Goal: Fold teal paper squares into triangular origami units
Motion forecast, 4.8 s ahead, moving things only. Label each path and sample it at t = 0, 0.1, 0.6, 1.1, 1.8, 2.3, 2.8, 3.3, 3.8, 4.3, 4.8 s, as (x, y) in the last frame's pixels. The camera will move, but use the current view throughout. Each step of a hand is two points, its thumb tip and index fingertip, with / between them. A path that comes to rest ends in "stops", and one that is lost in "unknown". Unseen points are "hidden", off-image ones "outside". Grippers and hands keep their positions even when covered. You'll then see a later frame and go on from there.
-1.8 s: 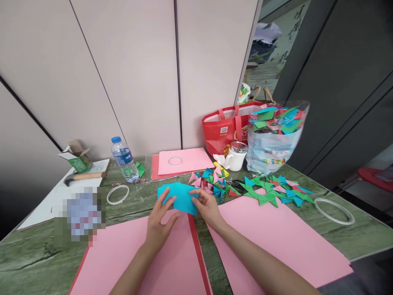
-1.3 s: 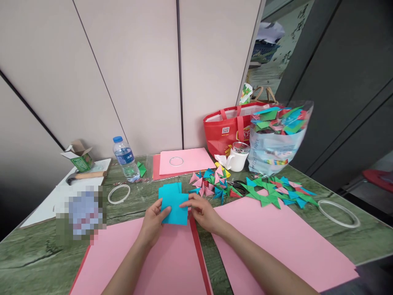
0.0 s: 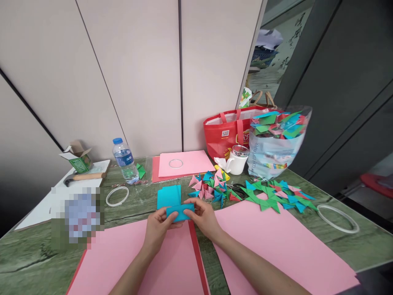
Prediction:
teal paper square: (180, 213) (180, 213) (180, 214) (180, 214) (181, 213) (181, 215) (181, 214) (184, 221) (183, 216) (184, 220) (182, 215)
left hand: (179, 213)/(178, 209) (178, 213)/(179, 209) (178, 212)/(177, 207) (178, 213)/(177, 207) (178, 213)/(176, 208) (178, 212)/(177, 209) (179, 213)/(177, 209) (181, 217)/(181, 213) (185, 220)/(182, 217) (184, 220)/(180, 199) (180, 217)/(183, 212)
right hand: (185, 211)/(185, 205) (185, 211)/(183, 205) (185, 212)/(183, 206) (185, 212)/(184, 206) (186, 209)/(187, 207) (187, 208)/(188, 209) (187, 208)/(185, 209) (184, 214)/(183, 217) (186, 211)/(186, 215) (185, 214)/(185, 218) (184, 220)/(186, 206)

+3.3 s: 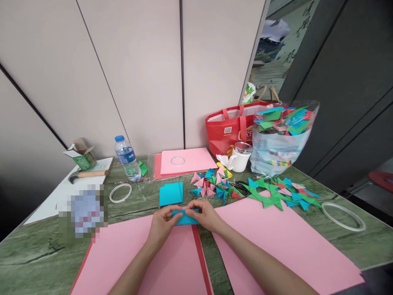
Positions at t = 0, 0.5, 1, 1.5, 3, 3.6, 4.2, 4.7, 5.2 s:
teal paper square: (185, 218) (185, 212) (186, 217) (184, 212) (183, 211) (185, 211) (183, 209) (184, 209) (178, 211)
left hand: (183, 214)/(183, 209) (187, 216)/(184, 214) (186, 216)/(182, 196) (182, 214)/(185, 209) (181, 213)/(182, 208) (181, 213)/(183, 209) (181, 212)/(181, 208) stops
right hand: (186, 211)/(185, 214) (188, 208)/(188, 212) (187, 211)/(187, 215) (186, 217)/(188, 203) (187, 218)/(190, 209) (188, 218)/(194, 211) (188, 219)/(188, 207) (190, 218)/(189, 204) (186, 214)/(192, 207)

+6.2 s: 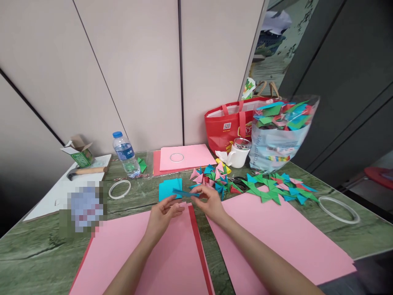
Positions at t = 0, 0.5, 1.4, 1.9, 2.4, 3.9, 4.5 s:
teal paper square: (185, 193) (177, 202) (180, 206) (180, 199) (180, 202) (183, 207) (183, 207)
left hand: (179, 203)/(178, 196) (181, 206)/(179, 194) (177, 204)/(179, 199) (176, 202)/(182, 199) (181, 207)/(181, 203) (181, 206)/(184, 203) (181, 207)/(184, 203)
right hand: (194, 197)/(192, 194) (180, 220)/(182, 200) (189, 201)/(186, 203) (185, 205)/(184, 204) (184, 205)/(188, 200) (185, 204)/(184, 202) (185, 204)/(185, 203)

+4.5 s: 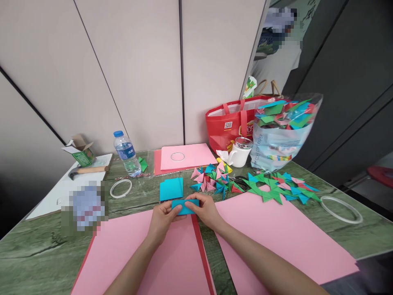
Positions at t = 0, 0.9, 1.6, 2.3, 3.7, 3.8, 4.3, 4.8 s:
left hand: (182, 206)/(186, 203) (184, 209)/(184, 202) (184, 209)/(186, 201) (184, 211)/(186, 201) (179, 206)/(179, 197) (179, 205)/(179, 196) (182, 208)/(182, 199) (186, 212)/(178, 190)

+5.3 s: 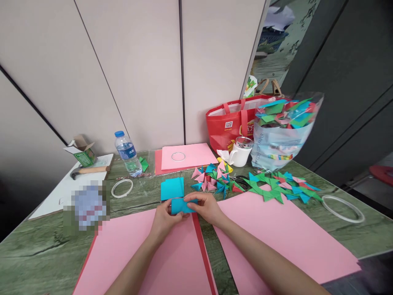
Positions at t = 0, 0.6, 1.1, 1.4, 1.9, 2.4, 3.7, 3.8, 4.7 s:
teal paper square: (182, 206) (189, 195) (183, 198) (184, 198) (188, 204) (179, 200) (181, 200) (184, 197) (184, 196)
left hand: (187, 211)/(184, 201) (182, 206)/(178, 188) (177, 200)/(172, 191) (176, 199)/(172, 193) (178, 199)/(169, 186) (174, 197)/(170, 183) (179, 203)/(172, 185) (178, 201)/(181, 191) (182, 206)/(174, 186)
right hand: (187, 205)/(184, 201) (193, 195)/(191, 191) (191, 197)/(190, 194) (189, 205)/(188, 189) (186, 211)/(181, 202) (183, 218)/(181, 199) (189, 203)/(184, 199) (191, 199)/(186, 194) (184, 211)/(184, 198)

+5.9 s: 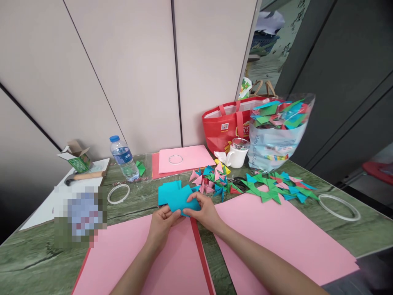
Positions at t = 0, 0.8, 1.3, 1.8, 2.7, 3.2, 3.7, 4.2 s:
left hand: (181, 211)/(183, 201) (181, 210)/(183, 202) (181, 211)/(183, 206) (181, 212)/(183, 209) (170, 202)/(163, 189) (175, 208)/(175, 202) (180, 210)/(179, 202) (184, 214)/(180, 201)
right hand: (184, 210)/(188, 204) (185, 210)/(187, 207) (183, 213)/(187, 210) (186, 215)/(187, 207) (184, 215)/(178, 210) (183, 217)/(181, 212) (183, 209)/(188, 205) (185, 205)/(189, 203)

